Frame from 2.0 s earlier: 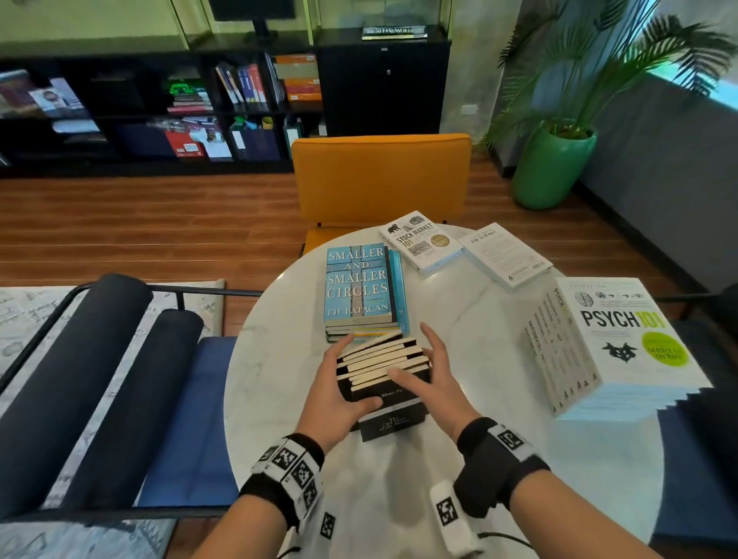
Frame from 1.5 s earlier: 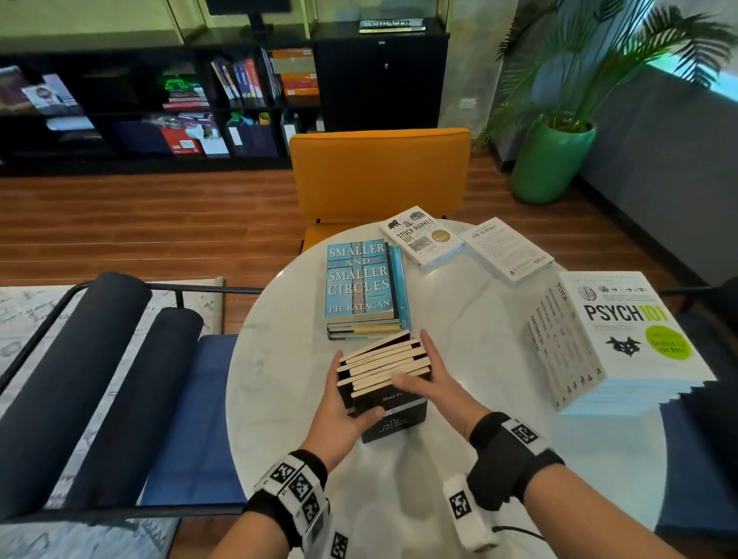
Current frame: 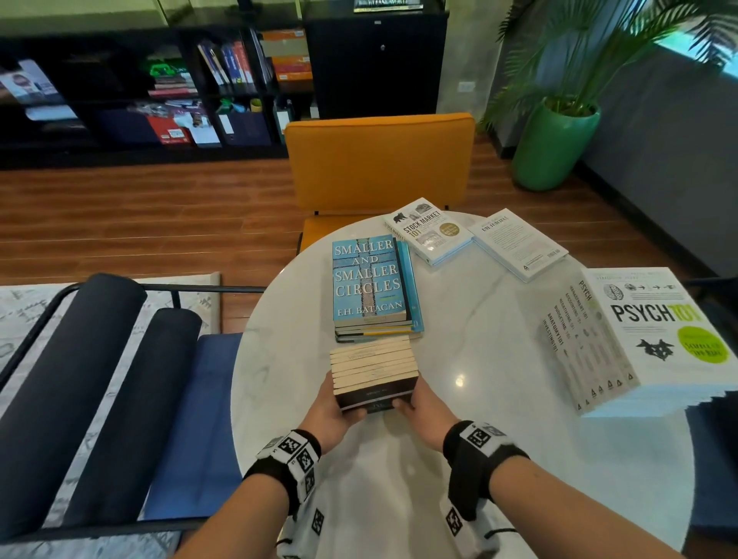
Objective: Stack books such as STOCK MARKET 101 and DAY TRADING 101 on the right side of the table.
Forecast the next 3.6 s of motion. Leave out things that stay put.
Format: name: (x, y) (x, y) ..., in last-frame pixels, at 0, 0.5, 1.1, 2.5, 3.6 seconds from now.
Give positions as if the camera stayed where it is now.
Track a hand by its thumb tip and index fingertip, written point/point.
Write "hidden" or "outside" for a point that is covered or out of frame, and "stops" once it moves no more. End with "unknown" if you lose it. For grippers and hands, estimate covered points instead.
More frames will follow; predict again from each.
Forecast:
stack of small black paperbacks: (374, 375) (359, 315) (349, 250) (358, 264) (348, 268)
left hand: (374, 407)/(365, 370) (352, 357)/(327, 319) (346, 270)/(345, 276) (346, 322)/(340, 306) (337, 340)/(331, 325)
right hand: (390, 397)/(387, 362) (386, 341)/(381, 321) (371, 261)/(374, 279) (389, 311)/(388, 297) (408, 323)/(405, 317)

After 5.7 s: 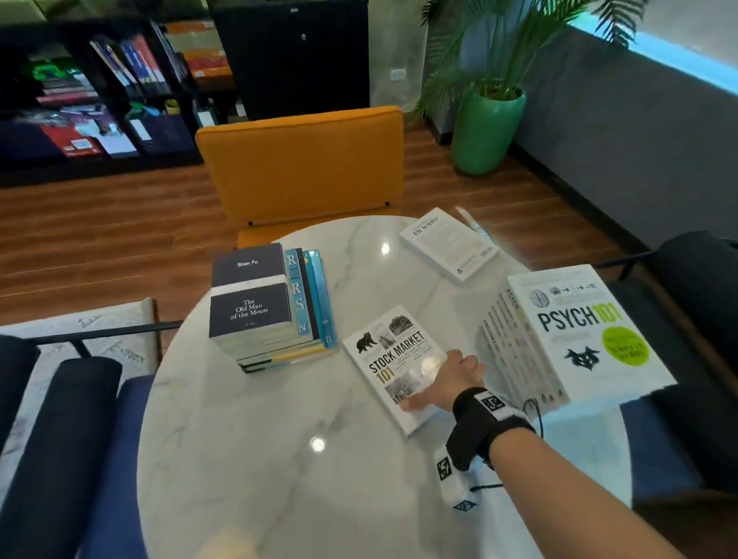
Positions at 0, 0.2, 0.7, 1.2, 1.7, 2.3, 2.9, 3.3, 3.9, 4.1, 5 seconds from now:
STOCK MARKET 101 book: hidden hidden (414, 470) (409, 465) (418, 412) (574, 305) (584, 321) (584, 323) (589, 325) stops

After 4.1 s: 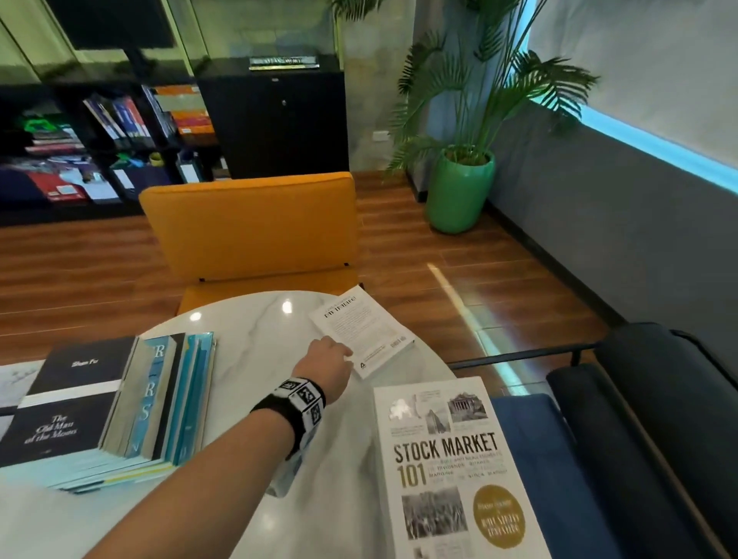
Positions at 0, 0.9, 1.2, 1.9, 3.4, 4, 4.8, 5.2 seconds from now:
DAY TRADING 101 book: hidden hidden hidden hidden hidden (485, 542) (487, 537) (459, 480)

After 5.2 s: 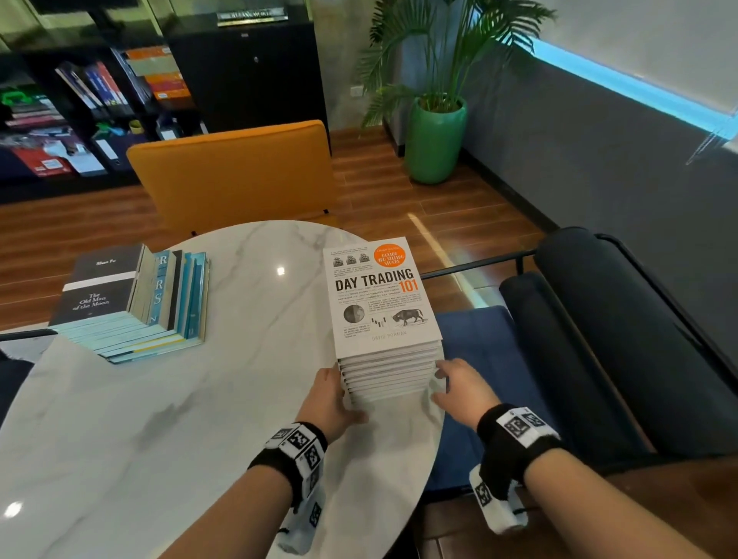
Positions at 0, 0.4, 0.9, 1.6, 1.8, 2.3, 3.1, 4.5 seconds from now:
stack of small black paperbacks: (103, 289) (103, 289) (103, 289) (103, 289) (103, 289) (103, 289) (109, 288) (132, 281)
stack of blue-covered books: (166, 309) (166, 309) (166, 309) (166, 309) (166, 309) (166, 309) (175, 304) (195, 300)
DAY TRADING 101 book: (379, 296) (380, 298) (349, 287) (239, 249) (231, 238) (224, 227) stops
white PSYCH 101 book stack: (390, 378) (390, 382) (362, 367) (259, 320) (248, 308) (241, 295) stops
left hand: (372, 420)/(356, 369) (366, 403)/(358, 377) (337, 391)/(333, 369) (247, 346)/(242, 327) (238, 336)/(235, 323) (222, 327)/(220, 316) (142, 363)/(133, 336) (162, 352)/(154, 334)
right hand: (436, 392)/(430, 366) (430, 383)/(429, 386) (403, 370)/(403, 375) (304, 330)/(304, 334) (297, 316)/(293, 323) (286, 317)/(295, 313) (201, 323)/(205, 344) (220, 328)/(224, 345)

